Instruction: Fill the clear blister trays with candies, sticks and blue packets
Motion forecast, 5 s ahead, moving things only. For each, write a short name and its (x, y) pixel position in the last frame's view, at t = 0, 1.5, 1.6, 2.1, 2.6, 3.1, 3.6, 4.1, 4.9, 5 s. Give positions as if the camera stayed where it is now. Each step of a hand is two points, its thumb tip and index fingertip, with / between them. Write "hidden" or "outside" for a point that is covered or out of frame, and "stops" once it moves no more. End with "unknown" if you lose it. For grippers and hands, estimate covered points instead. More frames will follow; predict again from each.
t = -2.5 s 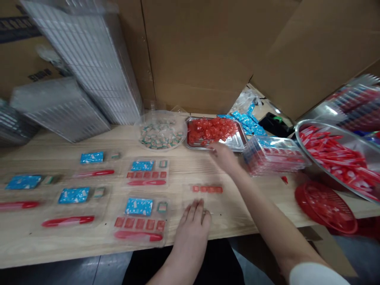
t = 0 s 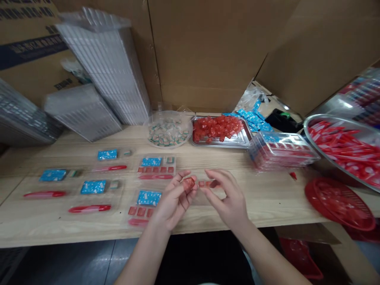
red wrapped candy: (189, 184) (202, 185) (210, 175) (190, 178) (195, 177) (194, 180) (198, 186) (203, 178) (194, 183) (195, 184)
left hand: (192, 180)/(188, 174) (199, 204)/(205, 190) (200, 210)/(205, 194) (201, 213)/(206, 202) (202, 213)/(206, 203) (193, 196)/(191, 190) (193, 189)/(192, 187) (196, 201)/(197, 194) (200, 216)/(206, 209) (200, 216)/(205, 210)
right hand: (202, 191)/(200, 175) (211, 186)/(206, 180) (208, 179)/(204, 174) (191, 178)/(193, 176) (198, 175)/(194, 174) (196, 181)/(191, 176) (201, 191)/(197, 185) (205, 183)/(200, 176) (196, 185)/(195, 181) (197, 185)/(194, 180)

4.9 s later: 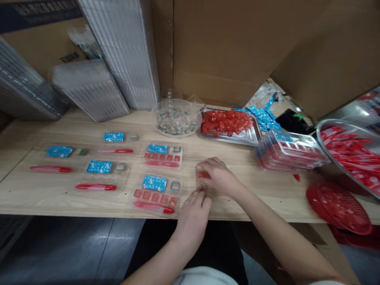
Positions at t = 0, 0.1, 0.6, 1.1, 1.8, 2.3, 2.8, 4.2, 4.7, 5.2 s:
clear blister tray: (212, 188) (213, 186) (217, 178) (221, 179) (118, 143) stops
clear blister tray: hidden hidden hidden hidden hidden hidden (181, 103) (222, 175) (214, 179) (211, 179)
red wrapped candy: (201, 174) (202, 175) (203, 175) (206, 179) (108, 144) (101, 143) stops
red wrapped candy: hidden hidden hidden hidden hidden hidden hidden (230, 161) (219, 166) (207, 167)
left hand: (204, 206)/(210, 200) (204, 205)/(209, 201) (206, 196)/(210, 194) (204, 186)/(210, 173) (98, 136)/(97, 132) (48, 164)/(45, 155) (55, 163)/(49, 152) (222, 173)/(220, 164) (212, 203)/(216, 190) (211, 202)/(215, 190)
right hand: (202, 176)/(201, 172) (204, 177)/(201, 171) (251, 179)/(239, 165) (243, 182)/(236, 170) (131, 141)/(136, 141) (131, 143)/(137, 143) (169, 110)/(170, 100) (236, 166)/(243, 145) (224, 168)/(220, 149) (207, 167)/(199, 158)

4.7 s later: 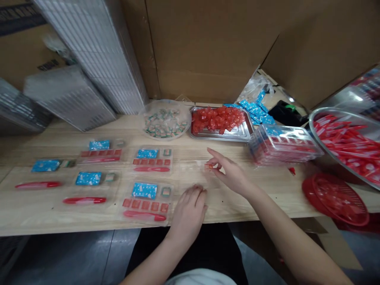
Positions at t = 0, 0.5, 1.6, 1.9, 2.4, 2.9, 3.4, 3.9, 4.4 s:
red wrapped candy: (208, 167) (197, 169) (201, 172) stops
red wrapped candy: hidden hidden (220, 154) (216, 168) (212, 171) (208, 169) stops
left hand: (204, 206)/(207, 192) (203, 205)/(207, 192) (201, 198)/(207, 187) (202, 198)/(207, 188) (201, 198)/(208, 188) (201, 198)/(208, 188) (199, 199)/(208, 188) (198, 200)/(208, 188) (202, 199)/(210, 190)
right hand: (213, 168)/(207, 150) (197, 169)/(188, 161) (216, 154)/(216, 152) (211, 169)/(214, 169) (208, 174)/(211, 171) (208, 173)/(210, 172) (209, 168)/(209, 169) (209, 131)/(207, 126) (201, 128)/(201, 130)

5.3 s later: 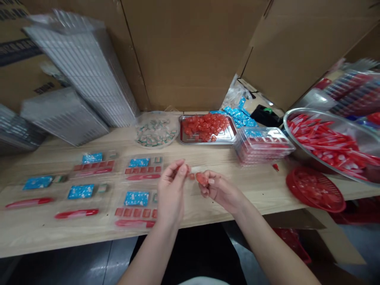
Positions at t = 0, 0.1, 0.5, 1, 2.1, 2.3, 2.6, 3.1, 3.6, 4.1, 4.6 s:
clear blister tray: (196, 184) (196, 184) (196, 184) (196, 185) (193, 190) (193, 195) (192, 188) (191, 186) (190, 185) (189, 192) (188, 188)
red wrapped candy: (202, 179) (202, 180) (209, 192) (211, 172) hidden hidden (195, 176) (195, 176) (195, 176) hidden hidden
red wrapped candy: hidden hidden (202, 200) (198, 194) hidden hidden (203, 175) stops
red wrapped candy: hidden hidden hidden hidden hidden hidden hidden (210, 139) (196, 133) (185, 184) hidden
left hand: (187, 167)/(183, 161) (186, 167)/(182, 162) (204, 191)/(205, 193) (198, 197)/(201, 186) (190, 207)/(191, 196) (189, 215)/(196, 202) (189, 214)/(197, 205) (190, 208)/(196, 199) (185, 196)/(191, 190) (184, 185)/(184, 185) (185, 212)/(190, 200)
right hand: (206, 180)/(206, 183) (206, 182)/(206, 185) (209, 188)/(209, 190) (210, 174)/(207, 173) (190, 183)/(184, 182) (181, 186)/(182, 187) (203, 144)/(202, 143) (208, 134)/(206, 135) (195, 135)/(193, 133) (186, 184)/(182, 177) (173, 189)/(166, 187)

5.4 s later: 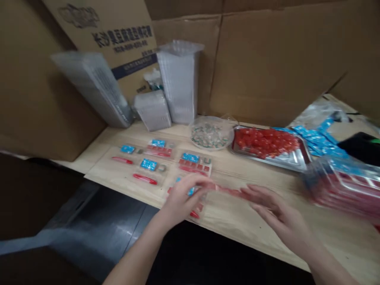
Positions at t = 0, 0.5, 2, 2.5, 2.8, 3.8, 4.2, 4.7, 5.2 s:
clear blister tray: (223, 191) (147, 170) stops
clear blister tray: hidden hidden (233, 119) (246, 158) (247, 195) (253, 203) (253, 203) (251, 193) (241, 188)
red wrapped candy: (191, 183) (158, 178) stops
red wrapped candy: hidden hidden hidden hidden (301, 188) (301, 177) (306, 198) (282, 184) (277, 186)
red wrapped candy: hidden hidden hidden hidden hidden (260, 187) (260, 202) (251, 222) (243, 221)
left hand: (207, 192)/(211, 182) (130, 166)/(129, 165) (201, 176)/(207, 173) (227, 171)/(224, 162) (223, 179)/(235, 186) (265, 185)/(262, 181) (267, 203)/(265, 199) (250, 222)/(259, 227) (243, 222)/(252, 227)
right hand: (253, 205)/(246, 188) (162, 168)/(161, 159) (249, 115)/(247, 113) (274, 178)/(270, 174) (285, 195)/(280, 193) (264, 190)/(265, 184) (269, 208)/(268, 200) (260, 187)/(258, 183) (239, 176)/(232, 171)

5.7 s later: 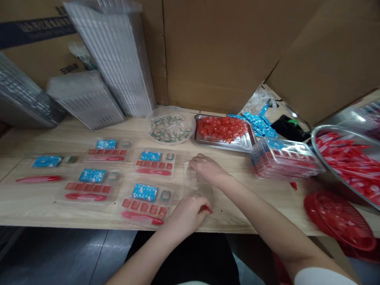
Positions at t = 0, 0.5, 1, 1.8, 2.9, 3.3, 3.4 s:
clear blister tray: (200, 180) (214, 189) (214, 189) (214, 189) (207, 191) (209, 195) (210, 196)
red wrapped candy: (207, 209) (206, 201) (212, 193) (206, 199) (206, 182) (217, 187) (220, 188)
left hand: (206, 211)/(213, 213) (207, 202)/(212, 200) (212, 199)/(210, 191) (206, 199)/(206, 195) (204, 224)/(206, 222) (196, 212)/(201, 208) (195, 211)/(201, 207)
right hand: (192, 169)/(191, 169) (214, 170)/(208, 164) (214, 197)/(213, 194) (214, 201)/(209, 197) (205, 183)/(204, 184) (209, 180)/(201, 174) (214, 160)/(207, 156)

